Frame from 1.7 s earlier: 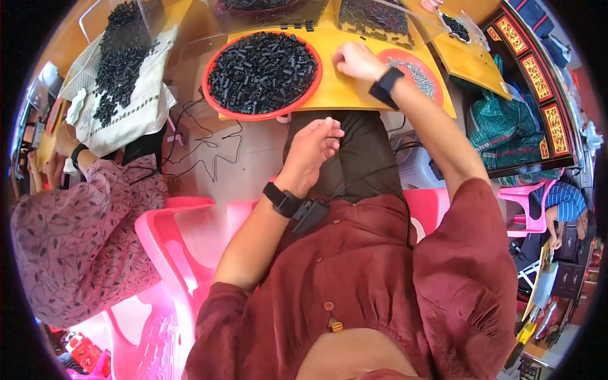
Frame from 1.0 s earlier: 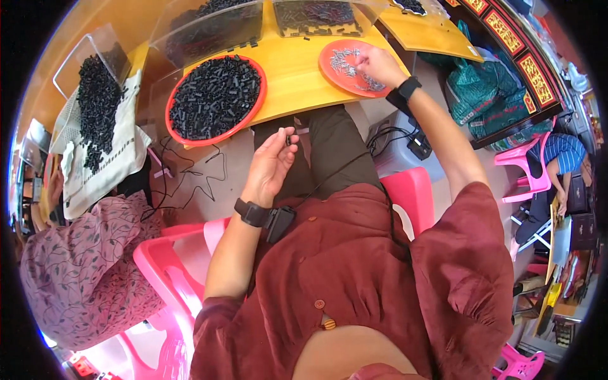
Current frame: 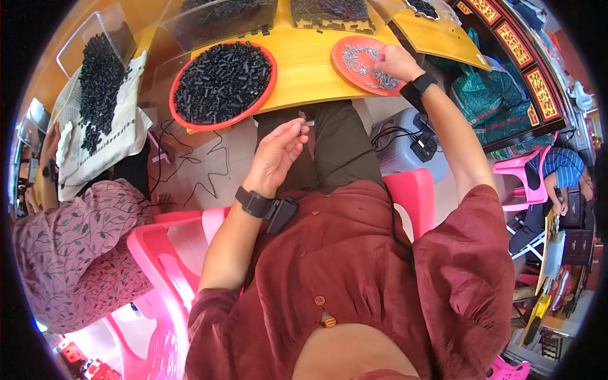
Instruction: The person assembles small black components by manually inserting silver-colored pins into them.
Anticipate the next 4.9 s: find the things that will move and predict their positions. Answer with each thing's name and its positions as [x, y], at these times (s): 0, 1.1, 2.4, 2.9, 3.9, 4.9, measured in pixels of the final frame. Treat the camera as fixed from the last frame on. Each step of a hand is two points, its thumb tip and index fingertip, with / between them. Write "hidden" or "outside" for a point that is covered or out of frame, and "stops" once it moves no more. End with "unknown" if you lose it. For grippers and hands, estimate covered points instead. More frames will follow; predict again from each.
small black plastic component: hidden hidden hidden [300, 123] [302, 116] [291, 114]
small silver pin: hidden hidden [314, 110] [301, 122] hidden hidden
left hand: [293, 126]/[301, 121] [295, 125]/[302, 122] [299, 122]/[304, 112] [291, 120]/[298, 118] [294, 115]/[302, 115] [280, 114]/[287, 113]
right hand: [377, 65]/[380, 63] [369, 77]/[373, 78] [324, 108]/[315, 102] [313, 125]/[304, 111] [331, 27]/[329, 22] [293, 84]/[288, 81]

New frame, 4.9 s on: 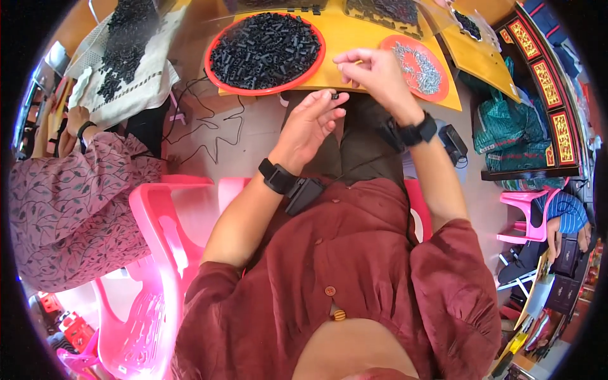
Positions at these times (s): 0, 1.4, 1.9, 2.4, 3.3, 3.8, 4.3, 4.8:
small black plastic component: [334, 96] [341, 99] [340, 101] [338, 102] hidden hidden [359, 124] hidden
left hand: [324, 94]/[330, 94] [329, 96]/[334, 96] [330, 94]/[334, 98] [330, 95]/[336, 99] [346, 104]/[349, 119] [352, 110]/[357, 123] [342, 98]/[358, 122] [326, 94]/[341, 109]
right hand: [344, 67]/[338, 64] [353, 109]/[360, 94] [350, 109]/[363, 91] [345, 110]/[357, 94] [349, 120]/[360, 105] [352, 125]/[369, 114] [360, 135]/[370, 125] [396, 5]/[399, 3]

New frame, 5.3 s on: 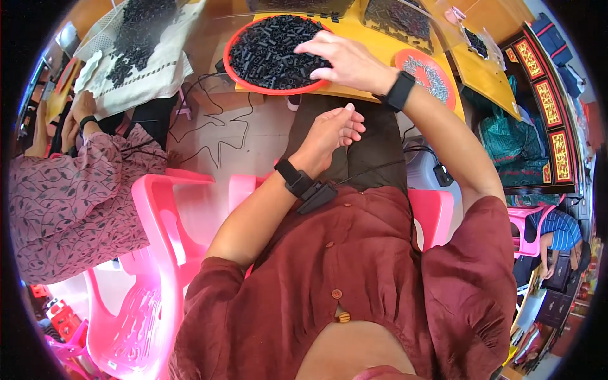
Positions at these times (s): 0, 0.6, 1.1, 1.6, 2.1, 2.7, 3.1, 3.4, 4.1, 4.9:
right hand: [316, 72]/[303, 51] [293, 34]/[290, 28] [304, 25]/[298, 25] [276, 69]/[269, 60] [303, 46]/[301, 41] [290, 52]/[288, 47] [293, 43]/[291, 37] [307, 40]/[305, 35] [286, 57]/[281, 51] [286, 68]/[285, 63]

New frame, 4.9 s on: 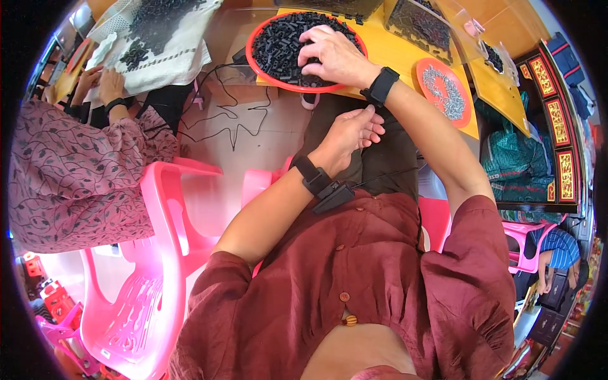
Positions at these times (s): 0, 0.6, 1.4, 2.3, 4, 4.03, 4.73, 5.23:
left hand: [371, 107]/[379, 122] [374, 115]/[379, 124] [332, 93]/[331, 92] [307, 86]/[312, 88] [350, 110]/[353, 111] [351, 111]/[353, 113] [331, 108]/[335, 110] [322, 105]/[326, 107]
right hand: [308, 66]/[307, 61] [309, 68]/[308, 60] [324, 56]/[324, 51] [310, 52]/[305, 46] [347, 71]/[347, 68] [353, 78]/[354, 75] [422, 101]/[420, 93] [421, 100]/[418, 92]

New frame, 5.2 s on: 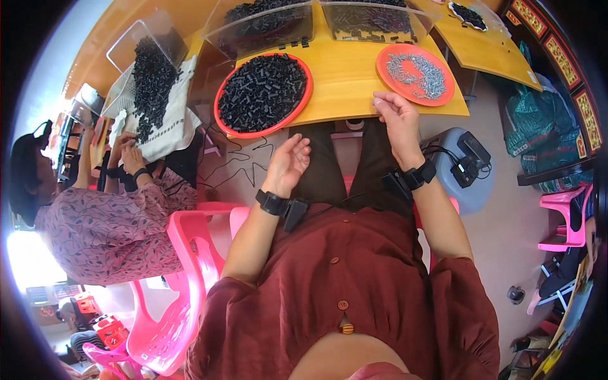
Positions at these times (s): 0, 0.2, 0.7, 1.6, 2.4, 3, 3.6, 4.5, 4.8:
left hand: [295, 137]/[300, 137] [290, 134]/[296, 133] [292, 127]/[299, 130] [276, 146]/[275, 143] [274, 147]/[273, 144] [270, 147]/[271, 144] stops
right hand: [378, 101]/[375, 93] [378, 101]/[375, 95] [368, 116]/[365, 112] [306, 17]/[306, 13] outside/[281, 5] [272, 20]/[263, 18] [259, 23]/[254, 24] [265, 11]/[261, 16] [269, 13]/[263, 17]

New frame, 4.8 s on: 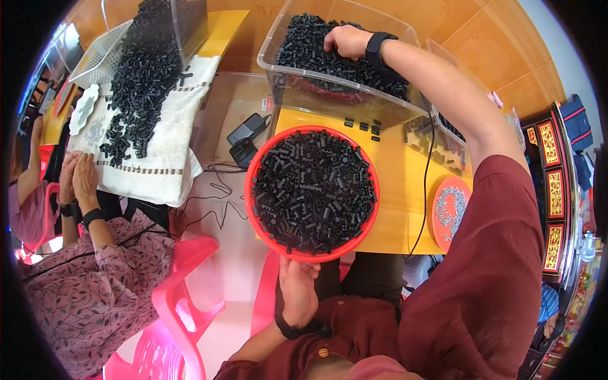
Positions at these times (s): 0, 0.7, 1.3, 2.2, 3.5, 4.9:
handful of black plastic components: hidden hidden hidden [391, 47] [403, 181] [403, 182]
left hand: [297, 254]/[297, 246] [300, 253]/[303, 249] [302, 253]/[306, 249] [305, 249]/[309, 245] [303, 249]/[312, 246] [300, 259]/[293, 247]
right hand: [341, 49]/[329, 48] [331, 64]/[320, 49] [331, 63]/[322, 49] [373, 40]/[364, 40] [400, 183]/[402, 172] [423, 156]/[413, 146]

